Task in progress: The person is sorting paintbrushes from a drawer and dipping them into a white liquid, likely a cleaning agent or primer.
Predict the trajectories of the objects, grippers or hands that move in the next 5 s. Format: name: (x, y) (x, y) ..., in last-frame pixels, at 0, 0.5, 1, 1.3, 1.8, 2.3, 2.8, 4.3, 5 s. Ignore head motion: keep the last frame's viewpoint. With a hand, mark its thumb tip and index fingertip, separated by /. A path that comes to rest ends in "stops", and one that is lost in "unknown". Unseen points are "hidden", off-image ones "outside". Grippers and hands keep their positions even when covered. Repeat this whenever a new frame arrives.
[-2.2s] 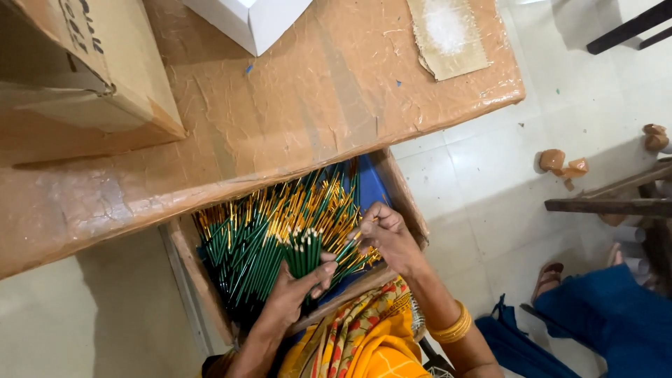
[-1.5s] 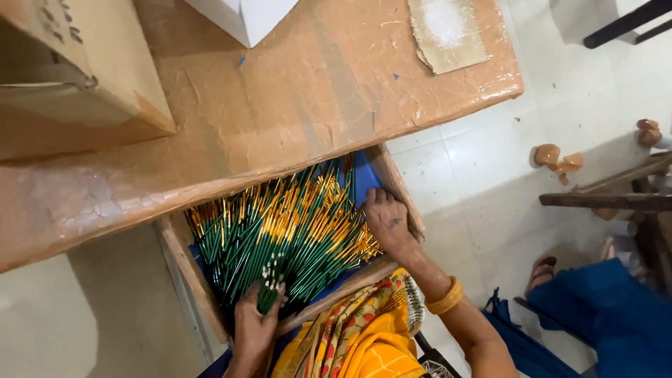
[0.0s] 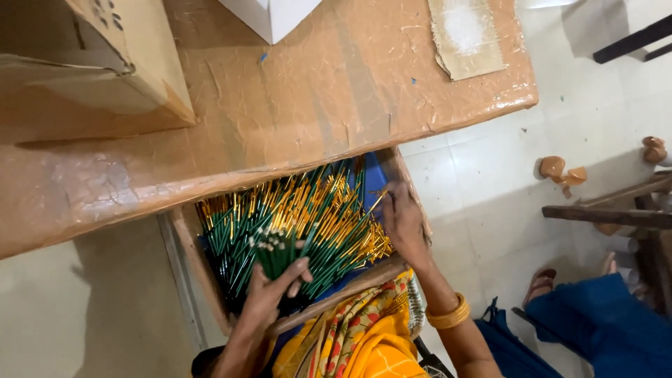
bundle of green paintbrush handles: (277, 260) (306, 248) (304, 251) (313, 268) (278, 255) (306, 252) (303, 275) (313, 249) (289, 276)
left hand: (302, 258)/(301, 242) (327, 255)/(333, 243) (330, 260)/(332, 250) (311, 279)/(318, 252) (296, 259)/(297, 248) (328, 257)/(333, 247) (305, 279)/(309, 261) (337, 261)/(341, 251) (302, 285)/(301, 270)
right hand: (387, 196)/(388, 190) (370, 209)/(367, 211) (359, 218)/(360, 222) (365, 206)/(368, 200) (369, 202)/(371, 199) (368, 213)/(368, 215) (384, 215)/(391, 211) (378, 217)/(376, 220) (387, 214)/(386, 204)

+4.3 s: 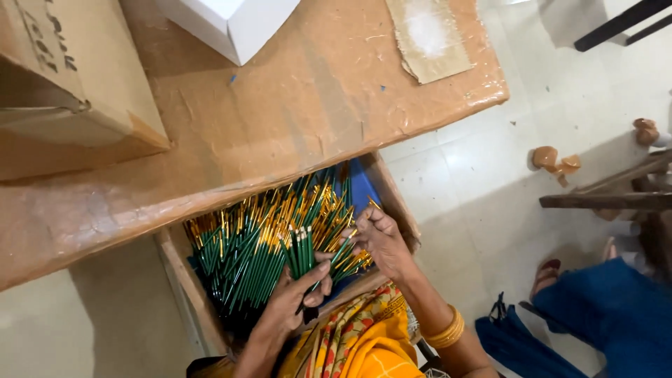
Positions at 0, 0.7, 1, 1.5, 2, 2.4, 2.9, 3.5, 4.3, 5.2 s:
bundle of green paintbrush handles: (300, 257) (282, 286) (286, 270) (301, 258) (316, 286) (267, 292) (298, 254) (282, 285) (292, 258) (268, 270)
left hand: (324, 267)/(328, 256) (296, 294)/(294, 279) (299, 277)/(302, 278) (321, 263)/(329, 255) (308, 293)/(315, 270) (275, 297)/(265, 277) (318, 261)/(327, 252) (293, 292)/(291, 272) (314, 267)/(321, 257) (286, 271)/(286, 255)
right hand: (362, 219)/(361, 222) (375, 214)/(373, 204) (372, 210)/(366, 203) (364, 217)/(360, 219) (347, 241)/(344, 246) (368, 213)/(359, 201) (360, 216)/(359, 217) (372, 215)/(368, 199) (352, 222)/(352, 225) (352, 207)/(352, 203)

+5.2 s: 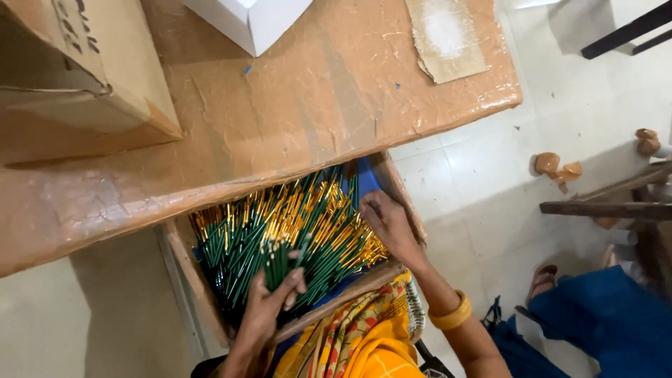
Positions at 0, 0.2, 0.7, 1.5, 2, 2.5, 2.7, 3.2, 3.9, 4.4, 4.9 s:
bundle of green paintbrush handles: (277, 268) (297, 258) (319, 276) (286, 267) (305, 273) (274, 288) (271, 275) (298, 248) (314, 278) (278, 269) (302, 261)
left hand: (296, 270)/(296, 253) (317, 264)/(325, 252) (317, 280)/(322, 261) (303, 270)/(305, 255) (319, 273)/(322, 263) (282, 292)/(283, 279) (280, 281)/(284, 262) (317, 260)/(323, 243) (307, 289)/(311, 269) (288, 276)/(294, 262) (319, 271)/(328, 262)
right hand: (364, 208)/(364, 205) (364, 216)/(360, 217) (351, 235)/(355, 238) (358, 206)/(358, 205) (343, 234)/(345, 239) (381, 217)/(375, 202) (379, 213)/(377, 204) (355, 212)/(363, 215) (351, 244)/(346, 248) (363, 206)/(363, 203) (353, 225)/(354, 227)

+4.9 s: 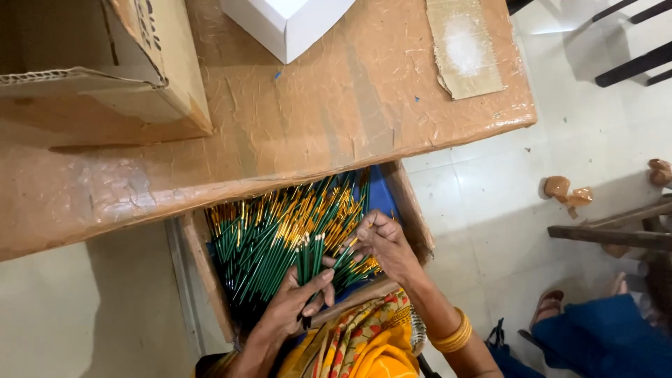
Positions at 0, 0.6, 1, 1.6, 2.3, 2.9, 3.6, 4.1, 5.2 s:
bundle of green paintbrush handles: (311, 261) (274, 288) (283, 271) (296, 259) (318, 254) (284, 271) (310, 257) (323, 277) (308, 256)
left hand: (327, 272)/(336, 265) (288, 285)/(295, 279) (295, 278)/(294, 269) (313, 268)/(312, 248) (335, 266)/(344, 258) (299, 274)/(303, 266) (324, 265)/(335, 259) (314, 284)/(317, 265) (321, 267)/(331, 257)
right hand: (363, 229)/(363, 231) (388, 232)/(387, 222) (388, 231)/(387, 218) (385, 222)/(387, 220) (372, 224)/(372, 224) (384, 219)/(382, 211) (368, 218)/(363, 219) (354, 247)/(352, 253) (360, 227)/(354, 229)

